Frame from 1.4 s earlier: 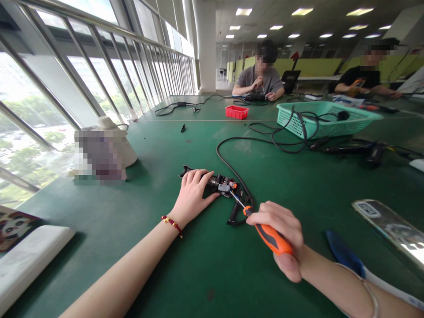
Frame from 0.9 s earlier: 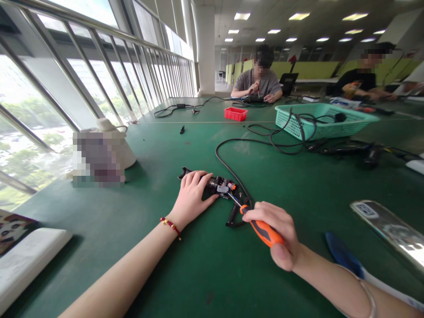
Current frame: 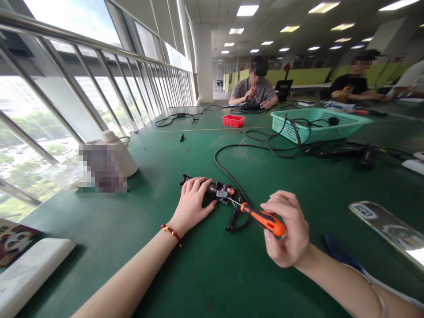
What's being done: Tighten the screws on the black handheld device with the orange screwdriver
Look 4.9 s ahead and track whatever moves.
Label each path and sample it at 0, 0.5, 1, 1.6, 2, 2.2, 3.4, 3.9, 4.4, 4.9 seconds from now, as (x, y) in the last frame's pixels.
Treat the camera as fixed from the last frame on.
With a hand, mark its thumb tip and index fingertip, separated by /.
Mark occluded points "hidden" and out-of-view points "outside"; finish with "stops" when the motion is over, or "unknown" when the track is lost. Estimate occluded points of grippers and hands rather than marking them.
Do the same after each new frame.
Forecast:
right hand: (265, 227)/(261, 209) (262, 227)/(260, 212) (257, 224)/(256, 214) (256, 228)/(259, 218) (256, 227)/(259, 218) (256, 226)/(260, 217) (254, 225)/(257, 212) stops

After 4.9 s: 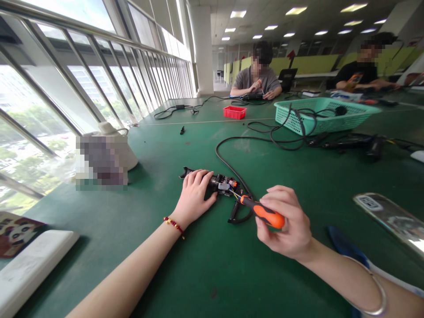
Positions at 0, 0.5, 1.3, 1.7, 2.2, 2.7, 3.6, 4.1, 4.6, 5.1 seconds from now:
orange and black screwdriver: (256, 208) (259, 212) (260, 211) (260, 214) (258, 214) (260, 220) (254, 216) (253, 208) (252, 207) (258, 215)
right hand: (257, 216)/(260, 207) (255, 216)/(255, 208) (256, 214)/(258, 204) (253, 216)/(252, 213) (254, 218)/(254, 209) (254, 223)/(253, 227) (250, 218)/(248, 219) (253, 215)/(252, 202) (252, 214)/(256, 204) (251, 216)/(253, 210)

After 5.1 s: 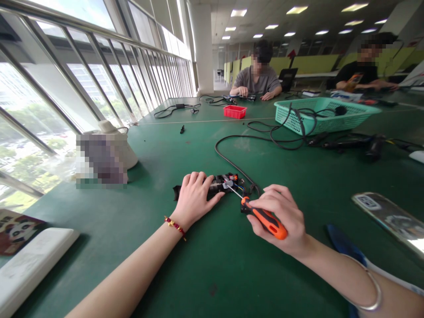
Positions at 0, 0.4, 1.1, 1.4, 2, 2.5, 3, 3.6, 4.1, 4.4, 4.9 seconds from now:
orange and black screwdriver: (257, 213) (244, 236) (239, 236) (240, 234) (256, 188) (249, 189) (268, 176) (254, 184) (247, 193) (244, 196) (244, 196)
black corded handheld device: (209, 187) (200, 185) (128, 179) (132, 179) (213, 189) (217, 199) (239, 172) (230, 177) (224, 178) stops
left hand: (221, 192)/(214, 179) (204, 189)/(200, 183) (140, 176)/(127, 173) (141, 177)/(131, 172) (212, 197)/(209, 183) (163, 178)/(170, 170) (163, 181)/(168, 179) (219, 208)/(223, 208) (213, 196)/(217, 195) (217, 195)/(222, 193) (222, 194)/(225, 192)
right hand: (251, 214)/(252, 208) (237, 241)/(237, 240) (238, 244)/(233, 244) (237, 242)/(234, 242) (253, 199)/(247, 190) (248, 206)/(243, 188) (259, 188)/(264, 174) (248, 199)/(248, 185) (244, 207)/(240, 192) (241, 211)/(237, 195) (241, 210)/(237, 196)

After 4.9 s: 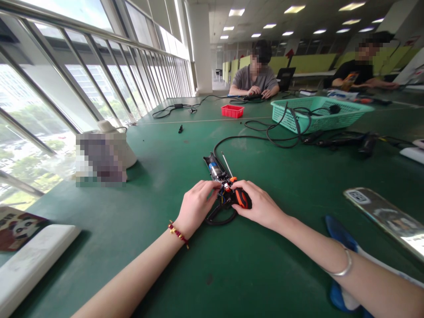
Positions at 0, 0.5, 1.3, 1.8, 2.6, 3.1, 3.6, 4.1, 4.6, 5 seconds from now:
left hand: (218, 191)/(220, 188) (219, 191)/(222, 189) (218, 190)/(221, 189) (217, 190)/(218, 187) (215, 197)/(214, 200) (213, 195)/(213, 199) (221, 181)/(218, 186) (221, 181)/(217, 186) (215, 181)/(211, 183) (206, 186)/(205, 185)

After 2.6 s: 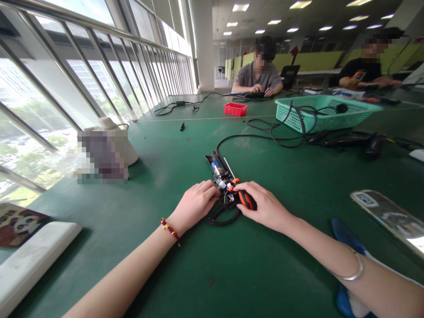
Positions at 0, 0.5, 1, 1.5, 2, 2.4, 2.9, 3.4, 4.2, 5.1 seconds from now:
left hand: (217, 197)/(217, 199) (215, 195)/(215, 198) (224, 181)/(221, 186) (224, 181)/(220, 186) (218, 180)/(214, 183) (208, 186)/(207, 184) (205, 182)/(207, 178) (186, 197)/(182, 196) (197, 193)/(193, 196) (214, 186)/(214, 188)

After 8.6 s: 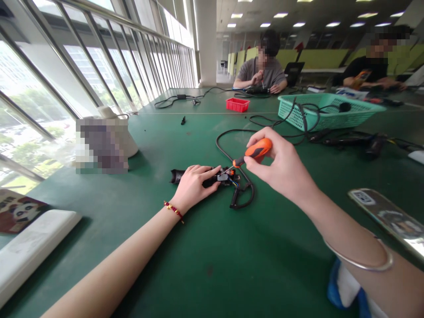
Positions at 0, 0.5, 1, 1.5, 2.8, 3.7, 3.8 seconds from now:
orange and black screwdriver: (250, 154) (249, 158) (250, 161) (249, 164) (249, 163) (249, 165) (247, 161)
right hand: (246, 161)/(250, 149) (251, 162)/(251, 141) (249, 164)/(249, 147) (246, 165)/(245, 148) (246, 163)/(246, 139) (248, 165)/(243, 149) (251, 168)/(246, 146)

